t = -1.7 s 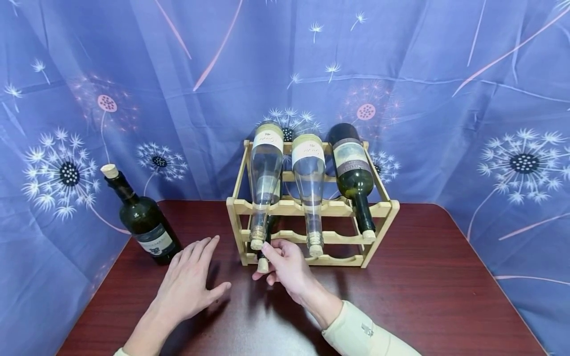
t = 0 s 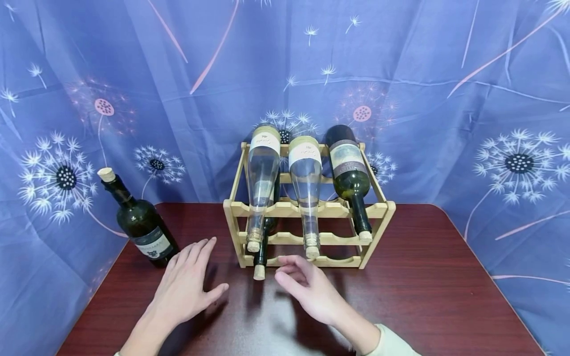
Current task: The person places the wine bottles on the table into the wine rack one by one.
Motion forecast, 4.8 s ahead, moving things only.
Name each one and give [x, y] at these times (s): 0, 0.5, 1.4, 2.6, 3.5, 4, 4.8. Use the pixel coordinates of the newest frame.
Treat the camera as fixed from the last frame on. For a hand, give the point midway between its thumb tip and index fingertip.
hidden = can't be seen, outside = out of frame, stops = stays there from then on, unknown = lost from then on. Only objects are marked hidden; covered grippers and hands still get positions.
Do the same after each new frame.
left hand: [223, 262] [224, 262] [218, 256] [163, 239] [143, 224] stops
right hand: [280, 269] [297, 275] [333, 290] [343, 292] stops

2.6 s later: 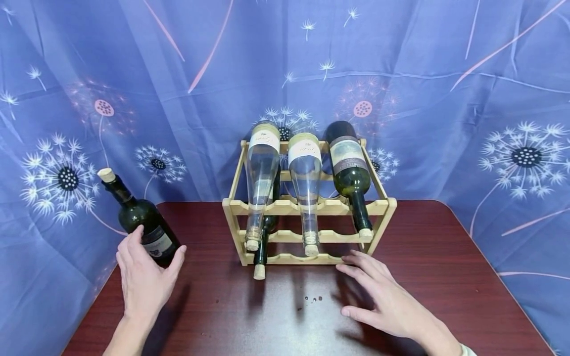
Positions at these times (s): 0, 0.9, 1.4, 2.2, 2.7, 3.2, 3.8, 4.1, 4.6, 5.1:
dark green wine bottle with white and blue label: [142, 222] [142, 221] [143, 221] [143, 221] [142, 222] [144, 225] [146, 227] [147, 230] [150, 237] [155, 250]
left hand: [164, 238] [144, 224] [143, 219] [145, 220] [145, 222] [146, 225] [151, 227] [152, 230] [155, 237] [159, 249]

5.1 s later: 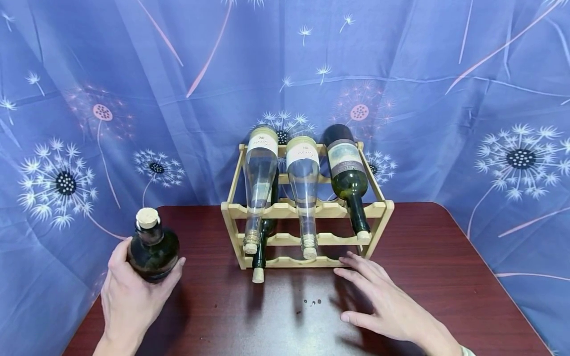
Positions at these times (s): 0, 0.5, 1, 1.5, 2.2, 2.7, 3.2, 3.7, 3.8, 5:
dark green wine bottle with white and blue label: [153, 253] [164, 269] [181, 282] [193, 289] [202, 297] [208, 302] [217, 306] [224, 311] [226, 311] [233, 313]
left hand: [158, 253] [166, 268] [183, 279] [194, 288] [205, 295] [212, 302] [223, 308] [231, 311] [232, 312] [246, 315]

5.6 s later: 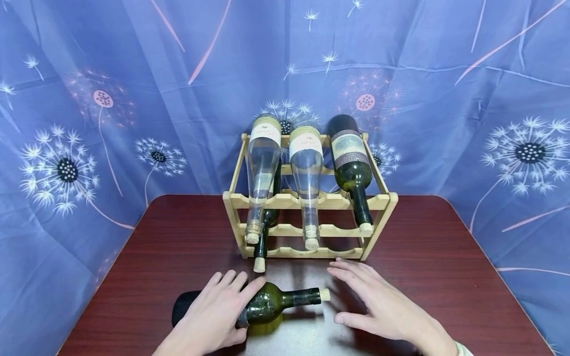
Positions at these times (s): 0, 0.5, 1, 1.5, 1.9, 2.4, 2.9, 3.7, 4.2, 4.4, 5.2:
dark green wine bottle with white and blue label: [247, 305] [261, 305] [272, 306] [279, 312] [286, 316] [290, 316] [297, 315] [308, 310] [315, 307] [319, 305] [334, 301]
left hand: [260, 305] [272, 307] [283, 308] [290, 313] [295, 316] [299, 317] [303, 315] [294, 312] [278, 312] [276, 310] [261, 304]
right hand: [337, 293] [324, 299] [314, 306] [315, 311] [317, 314] [319, 313] [325, 310] [342, 304] [348, 301] [351, 301] [368, 298]

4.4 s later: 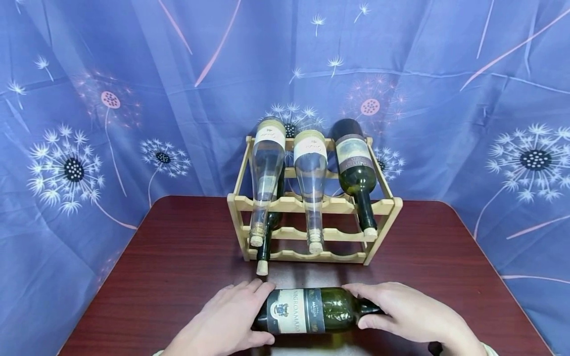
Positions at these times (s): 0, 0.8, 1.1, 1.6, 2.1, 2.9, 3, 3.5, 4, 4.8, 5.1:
dark green wine bottle with white and blue label: [322, 310] [336, 305] [344, 303] [351, 298] [356, 295] [358, 287] [359, 286] [361, 276] [364, 267] [365, 258] [364, 256]
left hand: [278, 314] [264, 307] [260, 302] [248, 289] [237, 273] [228, 256] [227, 255] unknown
right hand: [354, 306] [372, 303] [379, 302] [389, 297] [392, 295] [395, 291] [395, 290] [395, 283] [397, 276] [397, 271] [396, 270]

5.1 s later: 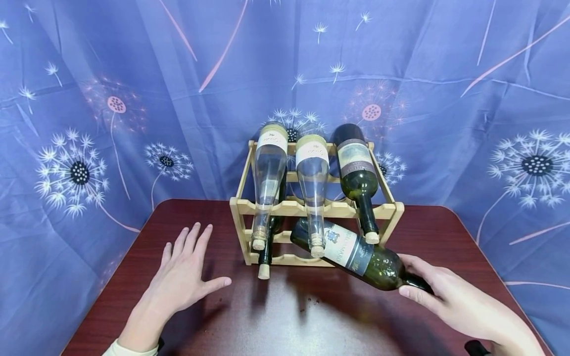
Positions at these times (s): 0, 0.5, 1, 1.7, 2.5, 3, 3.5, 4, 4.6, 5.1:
dark green wine bottle with white and blue label: [366, 260] [365, 262] [357, 264] [345, 266] [338, 267] [334, 266] [329, 264] [325, 260] [319, 257] [318, 255]
right hand: [398, 274] [397, 277] [393, 282] [376, 287] [363, 285] [357, 283] [351, 282] [345, 278] [339, 277] [332, 276]

